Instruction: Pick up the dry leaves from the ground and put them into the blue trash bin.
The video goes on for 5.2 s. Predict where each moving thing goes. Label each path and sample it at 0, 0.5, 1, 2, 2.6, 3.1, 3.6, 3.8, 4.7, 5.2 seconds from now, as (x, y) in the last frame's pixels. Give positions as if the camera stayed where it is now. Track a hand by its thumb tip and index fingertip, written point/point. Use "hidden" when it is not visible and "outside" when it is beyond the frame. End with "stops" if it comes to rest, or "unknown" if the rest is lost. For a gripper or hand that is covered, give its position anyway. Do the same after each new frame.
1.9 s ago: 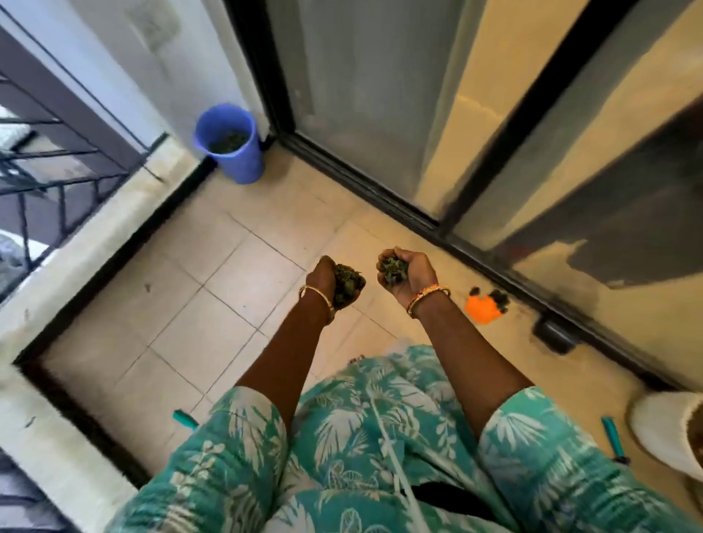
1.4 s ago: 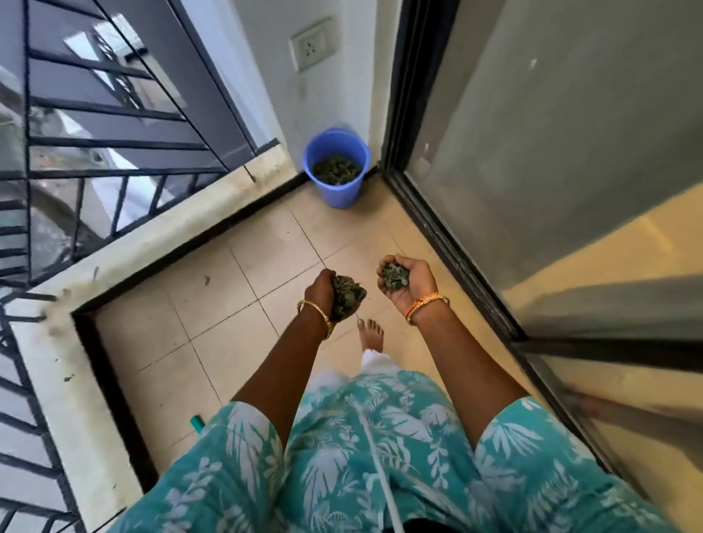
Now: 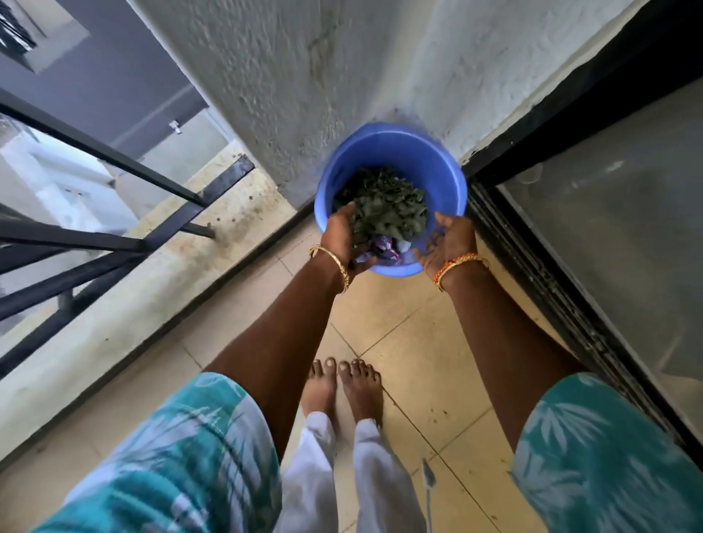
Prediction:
left hand: (355, 209)/(371, 220) (288, 256)/(303, 261) (159, 468)/(162, 460) (148, 487)/(154, 482) (174, 443)/(184, 437) (295, 342)/(297, 329) (365, 318)/(358, 295) (427, 367)/(409, 327) outside/(354, 531) (346, 354)/(360, 363)
right hand: (434, 216)/(428, 215) (394, 219)/(383, 241) (184, 418)/(179, 416) (176, 415)/(169, 421) (235, 348)/(230, 349) (411, 228)/(412, 225) (447, 269)/(441, 267) (503, 366)/(495, 357) outside (372, 397)/(386, 358)

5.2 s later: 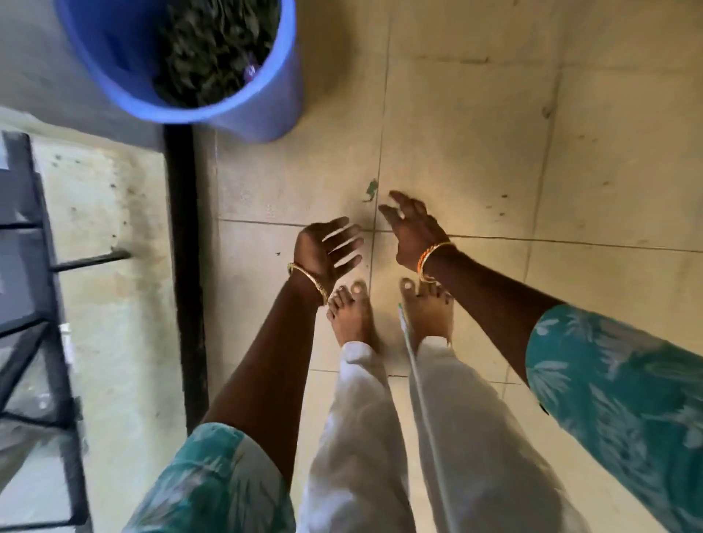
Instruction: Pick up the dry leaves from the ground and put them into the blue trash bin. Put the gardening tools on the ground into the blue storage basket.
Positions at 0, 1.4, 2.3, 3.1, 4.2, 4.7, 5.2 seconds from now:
small dry leaf: (371, 190) outside hidden hidden hidden hidden hidden
left hand: (331, 228)/(351, 222) (217, 121)/(226, 106) unknown
right hand: (405, 246)/(384, 201) (257, 28)/outside unknown

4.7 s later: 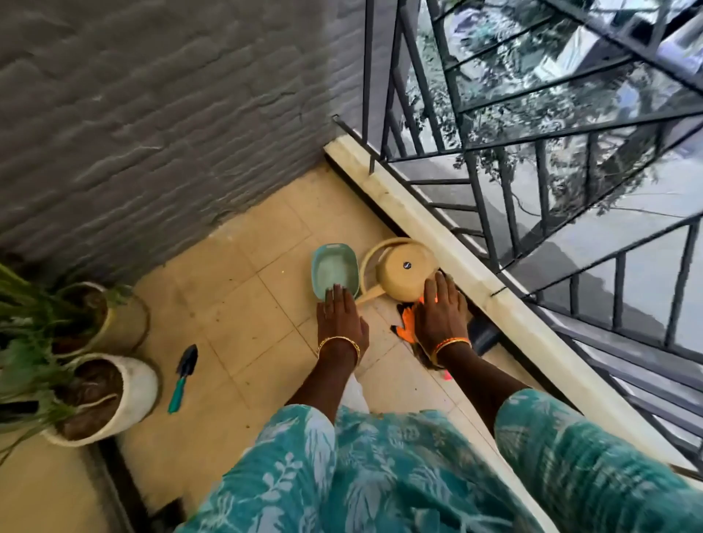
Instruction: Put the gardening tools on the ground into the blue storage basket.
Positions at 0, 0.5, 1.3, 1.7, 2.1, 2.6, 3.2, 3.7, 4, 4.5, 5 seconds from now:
tan watering can: (405, 270) (405, 270) (406, 275) (406, 272) (403, 248) (400, 275) (411, 365) outside outside outside outside
left hand: (360, 310)/(342, 279) (352, 238)/(345, 236) (368, 250)/(370, 264) (365, 253)/(374, 266) (381, 261)/(382, 258) (382, 261)/(382, 261) (434, 373)/(433, 369) outside outside outside outside
right hand: (417, 300)/(430, 276) (409, 239)/(411, 229) (392, 249)/(393, 242) (395, 245)/(389, 243) (406, 254)/(396, 250) (420, 289)/(412, 276) (451, 432)/(455, 430) outside outside outside outside

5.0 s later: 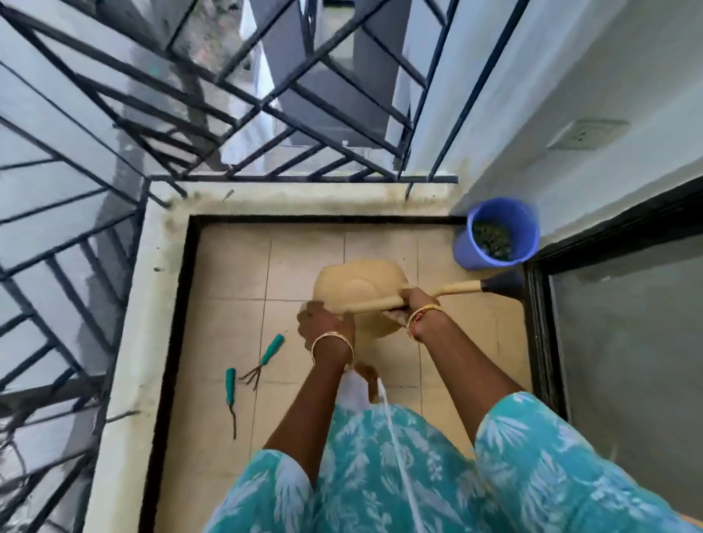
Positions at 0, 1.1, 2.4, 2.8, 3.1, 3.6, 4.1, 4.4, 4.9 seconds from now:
tan watering can: (360, 297) (362, 240) (370, 235) stops
left hand: (352, 310)/(327, 306) (370, 221)/(371, 221) (376, 219)/(377, 223) (362, 250)/(350, 241) (339, 263)/(324, 265) (300, 392)/(252, 413) outside outside outside
right hand: (396, 295)/(402, 289) (392, 219)/(390, 220) (405, 213)/(401, 222) (393, 222)/(398, 222) (347, 227)/(349, 209) (304, 345)/(278, 324) outside outside outside

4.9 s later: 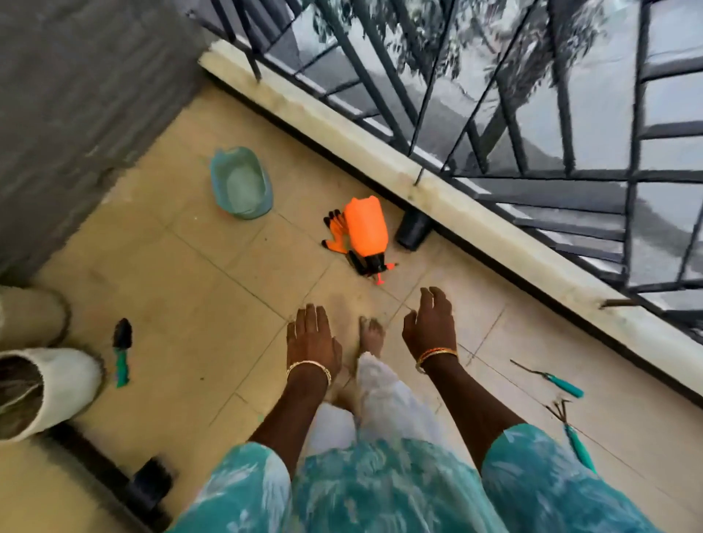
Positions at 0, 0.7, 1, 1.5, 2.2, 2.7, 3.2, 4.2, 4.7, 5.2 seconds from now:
orange pump spray bottle: (368, 231) (367, 227) (365, 227) (380, 234) (404, 331) outside outside outside outside outside
left hand: (335, 334)/(317, 301) (349, 279)/(352, 262) (353, 284)/(352, 271) (364, 263)/(366, 254) (384, 355)/(389, 339) outside outside outside outside outside
right hand: (413, 316)/(424, 293) (379, 266)/(382, 267) (376, 263)/(376, 262) (388, 248)/(385, 259) (440, 355)/(436, 360) outside outside outside outside outside

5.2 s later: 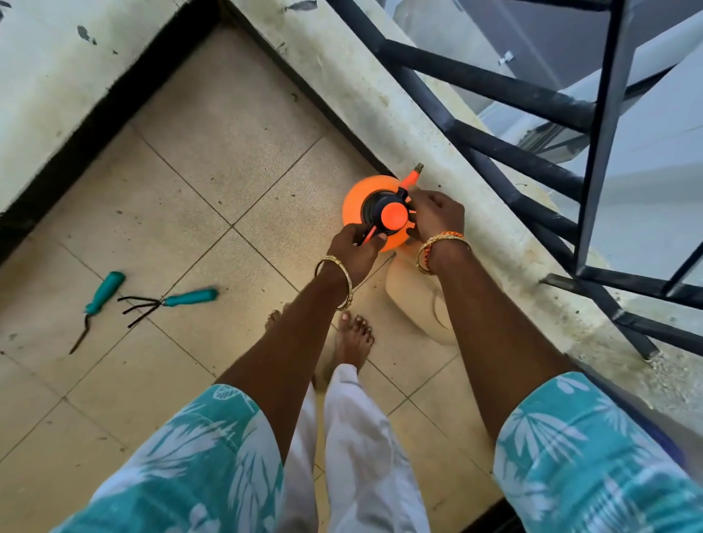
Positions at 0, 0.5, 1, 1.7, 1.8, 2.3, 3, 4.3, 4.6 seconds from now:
left hand: (381, 236)/(372, 232) (317, 306)/(308, 273) (174, 511)/(116, 447) outside outside unknown
right hand: (406, 187)/(404, 198) (405, 267)/(403, 252) (195, 464)/(203, 389) unknown

